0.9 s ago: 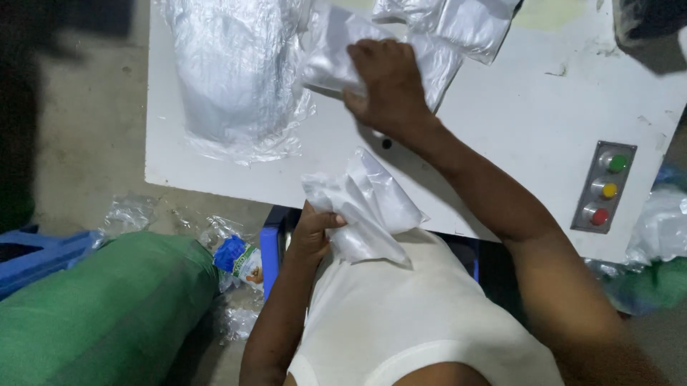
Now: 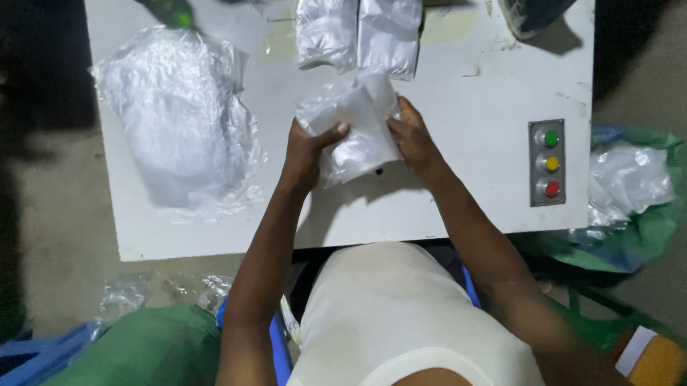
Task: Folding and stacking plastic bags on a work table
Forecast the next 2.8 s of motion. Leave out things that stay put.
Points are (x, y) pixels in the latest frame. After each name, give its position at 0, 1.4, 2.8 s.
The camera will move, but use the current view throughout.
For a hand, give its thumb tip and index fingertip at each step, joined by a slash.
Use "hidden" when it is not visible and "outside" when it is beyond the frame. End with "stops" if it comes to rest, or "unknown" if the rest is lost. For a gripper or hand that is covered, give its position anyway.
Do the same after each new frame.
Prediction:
bunch of folded plastic bags: (343, 134) (321, 227) (393, 190)
folded clear plastic bag: (389, 38) (330, 16) hidden
left hand: (353, 124)/(330, 108) (304, 229)/(304, 198) (395, 209)/(367, 171)
right hand: (380, 117)/(374, 102) (343, 21)/(349, 8) (426, 203)/(419, 181)

